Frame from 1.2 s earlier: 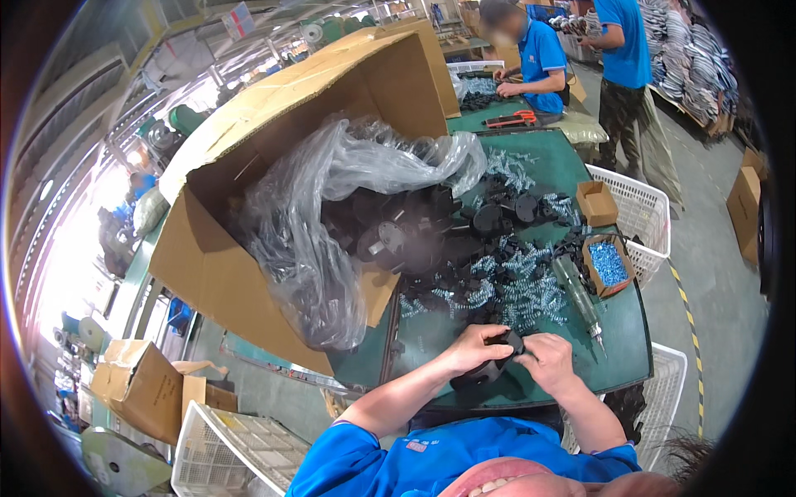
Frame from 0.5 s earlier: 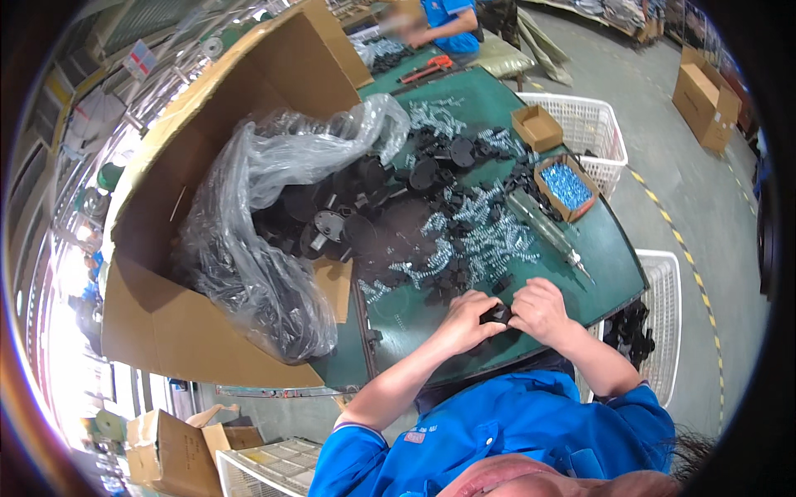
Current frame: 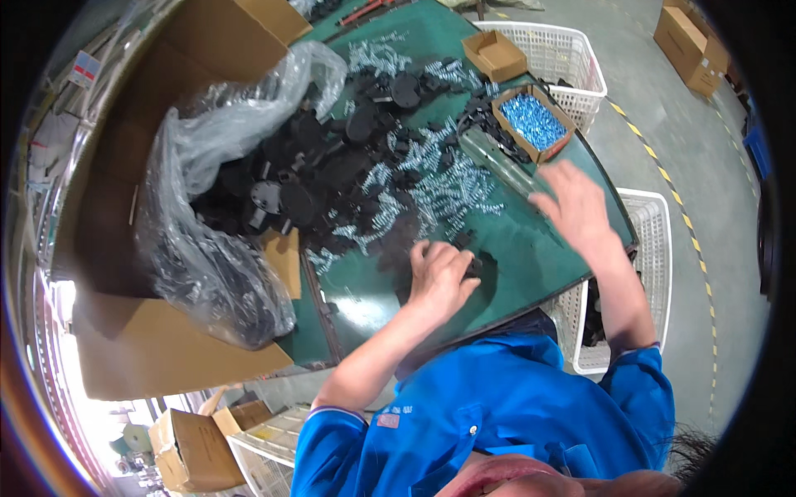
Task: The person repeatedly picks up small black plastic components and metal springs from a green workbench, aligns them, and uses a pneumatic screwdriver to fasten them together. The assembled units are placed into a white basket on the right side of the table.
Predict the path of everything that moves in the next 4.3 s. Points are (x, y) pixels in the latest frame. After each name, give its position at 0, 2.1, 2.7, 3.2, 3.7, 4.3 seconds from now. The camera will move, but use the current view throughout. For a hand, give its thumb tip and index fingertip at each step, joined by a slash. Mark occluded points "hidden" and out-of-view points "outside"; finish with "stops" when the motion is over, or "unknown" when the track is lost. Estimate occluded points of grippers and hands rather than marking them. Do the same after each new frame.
green power screwdriver: (507, 171) (589, 227) (557, 233) (538, 167) (516, 186) (516, 186)
black round plastic housing: (450, 267) (472, 286) (475, 287) (473, 282) (472, 293) (637, 321)
left hand: (473, 283)/(470, 258) (501, 291)/(499, 264) (507, 290)/(501, 272) (498, 286)/(495, 268) (451, 244)/(486, 248) (465, 313)/(454, 283)
right hand: (535, 197)/(544, 175) (552, 260)/(569, 170) (499, 284)/(514, 197) (517, 200)/(518, 167) (494, 247)/(488, 213) (632, 308)/(628, 278)

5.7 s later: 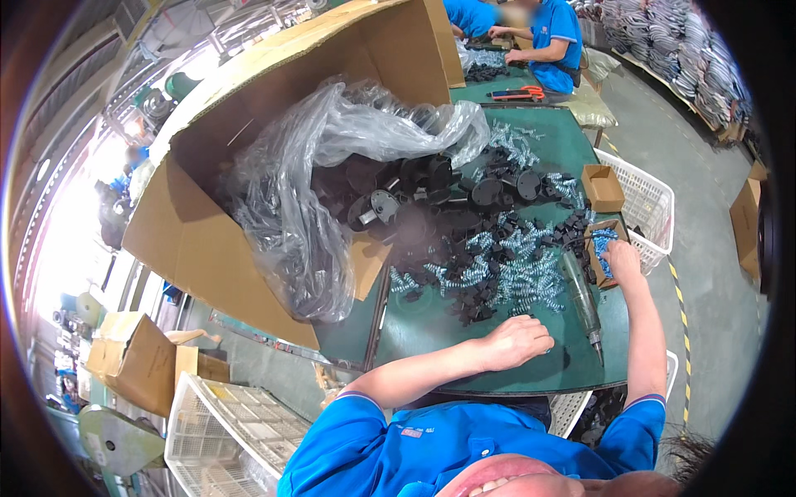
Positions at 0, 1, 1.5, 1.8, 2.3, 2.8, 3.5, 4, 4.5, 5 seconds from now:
left hand: (538, 354)/(543, 346) (574, 330)/(580, 323) (572, 324)/(581, 318) (573, 325)/(581, 318) (577, 328)/(584, 320) (578, 328)/(584, 320) (573, 331)/(578, 323) (462, 326)/(466, 317) (458, 316)/(462, 302) (497, 321)/(501, 318)
right hand: (606, 256)/(611, 254) (620, 325)/(622, 315) (591, 372)/(596, 369) (592, 371)/(596, 367) (598, 371)/(601, 367) (599, 369)/(602, 365) (596, 366)/(602, 361) (508, 251)/(504, 245) (509, 301)/(505, 292) (542, 338)/(545, 320)

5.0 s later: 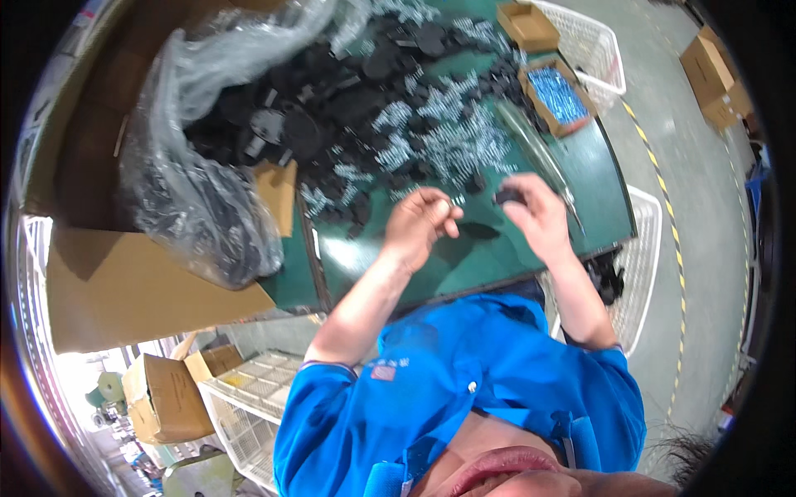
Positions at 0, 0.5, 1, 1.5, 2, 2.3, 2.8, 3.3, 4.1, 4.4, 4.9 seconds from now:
black round plastic housing: (302, 132) (302, 132) (302, 132) (302, 132) (313, 126) (410, 243) (423, 235) (475, 253) (451, 256) (447, 227) (462, 223)
small black plastic cap: (507, 196) (472, 215) (450, 224) (474, 204) (509, 197) (501, 200) (485, 197) (496, 205) (470, 218) (471, 222) hidden
metal coil spring: (455, 201) (459, 217) (438, 228) (460, 212) (494, 202) (487, 206) (471, 200) (483, 201) hidden hidden hidden
left hand: (443, 204)/(448, 198) (452, 213)/(460, 212) (428, 216)/(445, 226) (428, 198)/(436, 200) (308, 153)/(293, 130) (402, 282)/(414, 276) (445, 234)/(435, 207) (456, 209)/(481, 198) (460, 236)/(465, 211) (465, 236)/(463, 212) (481, 239)/(484, 211)
right hand: (505, 211)/(502, 189) (474, 227)/(474, 201) (466, 232)/(448, 202) (472, 218)/(475, 200) (502, 210)/(507, 193) (497, 212)/(501, 195) (479, 207)/(485, 189) (486, 217)/(498, 198) (475, 233)/(482, 208) (482, 228)/(489, 220) (522, 162)/(548, 126)

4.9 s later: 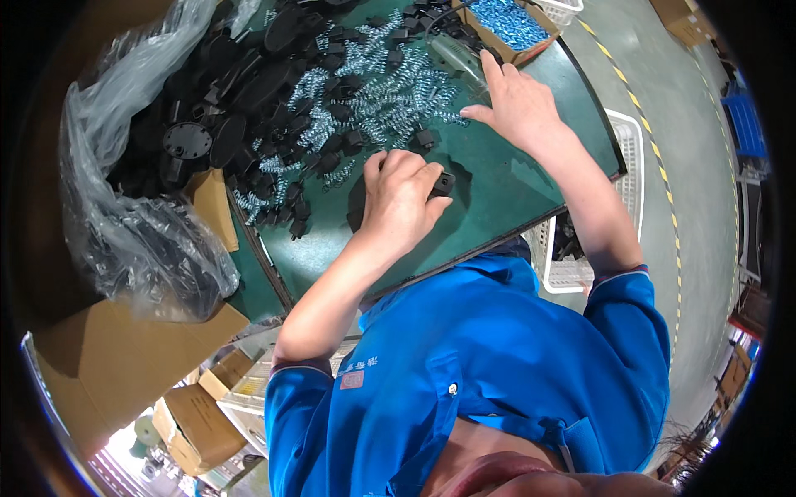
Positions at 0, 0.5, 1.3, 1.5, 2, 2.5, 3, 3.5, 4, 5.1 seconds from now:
green power screwdriver: (479, 77) (565, 73) (559, 116) (560, 118) (557, 119) (552, 122) (532, 144) (512, 41) (489, 89) (489, 89)
black round plastic housing: (413, 193) (414, 192) (411, 197) (411, 198) (411, 198) (412, 199) (412, 199) (408, 195) (442, 227) hidden
small blue screw: hidden (474, 195) (422, 181) (424, 181) (420, 181) (416, 181) hidden hidden hidden hidden
left hand: (440, 204)/(437, 172) (446, 200)/(444, 170) (448, 201)/(445, 173) (448, 200)/(445, 172) (448, 199)/(445, 173) (449, 201)/(446, 175) (452, 201)/(447, 176) (445, 200)/(441, 174) (418, 168)/(454, 165) (369, 188)/(363, 185)
right hand: (472, 102)/(496, 55) (517, 113)/(516, 61) (487, 150)/(524, 43) (488, 155)/(514, 66) (489, 151)/(512, 69) (465, 167)/(500, 71) (431, 204)/(451, 92) (463, 100)/(474, 35) (464, 167)/(438, 141) (512, 25)/(512, 25)

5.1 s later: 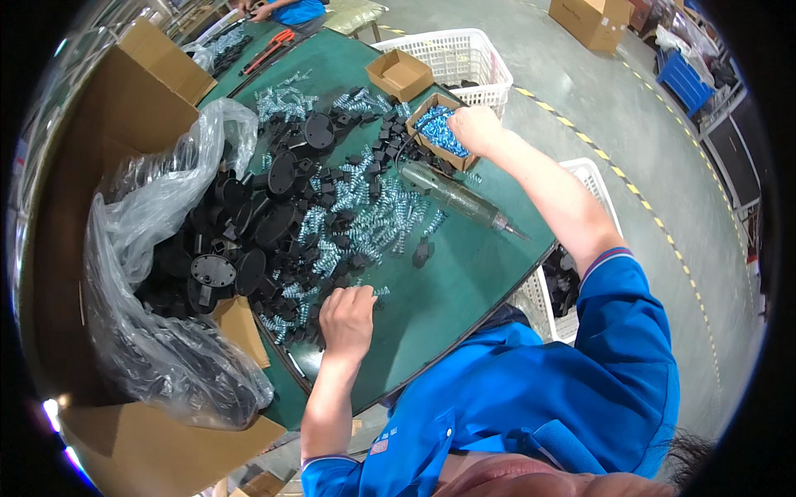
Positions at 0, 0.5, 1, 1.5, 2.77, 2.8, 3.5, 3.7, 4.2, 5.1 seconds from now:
small black plastic cap: hidden hidden hidden hidden hidden hidden hidden (426, 252) (431, 294) (386, 327)
metal coil spring: hidden hidden hidden hidden (391, 285) (391, 285) (385, 303) (411, 285) (417, 296) (399, 304)
small blue screw: hidden (496, 156) (541, 240) (536, 236) hidden hidden hidden hidden hidden hidden
left hand: (377, 298)/(372, 297) (420, 283)/(417, 246) (489, 236)/(503, 203) unknown
right hand: (461, 130)/(461, 130) (495, 160)/(492, 155) (544, 246)/(547, 243) (538, 242)/(541, 239) (416, 273)/(420, 266) (410, 278)/(417, 272) (423, 260)/(416, 241) (430, 270)/(423, 250) (434, 301)/(419, 279) (391, 337)/(368, 313)

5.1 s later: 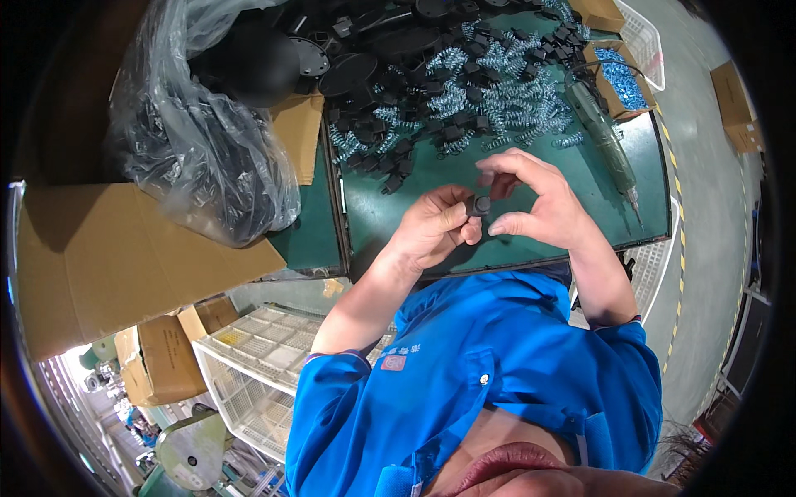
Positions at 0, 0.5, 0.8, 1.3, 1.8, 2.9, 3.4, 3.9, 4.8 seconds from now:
green power screwdriver: (602, 139) (602, 139) (602, 139) (602, 139) (602, 139) (602, 139) (602, 139) (597, 129) (677, 177)
black round plastic housing: (348, 75) (348, 75) (350, 72) (476, 209) (479, 196) (542, 224) (504, 189) (528, 181) (522, 186)
small black plastic cap: (479, 205) (514, 185) (555, 170) (566, 172) (556, 179) (561, 186) (528, 191) hidden hidden
metal coil spring: (504, 190) (494, 188) (536, 176) (549, 170) (542, 175) hidden hidden hidden hidden
left hand: (458, 201)/(475, 197) (472, 168)/(468, 179) (367, 89)/(334, 88) (436, 230)/(431, 202) (503, 206)/(497, 173) (544, 194)/(548, 179) (521, 210)/(525, 182) (541, 204)/(549, 175) (541, 205)/(551, 176)
right hand: (488, 219)/(481, 178) (508, 197)/(510, 175) (552, 180)/(552, 159) (559, 183)/(568, 167) (545, 189)/(556, 172) (553, 205)/(563, 183) (539, 204)/(551, 194) (589, 149)/(612, 121) (631, 190)/(658, 115)

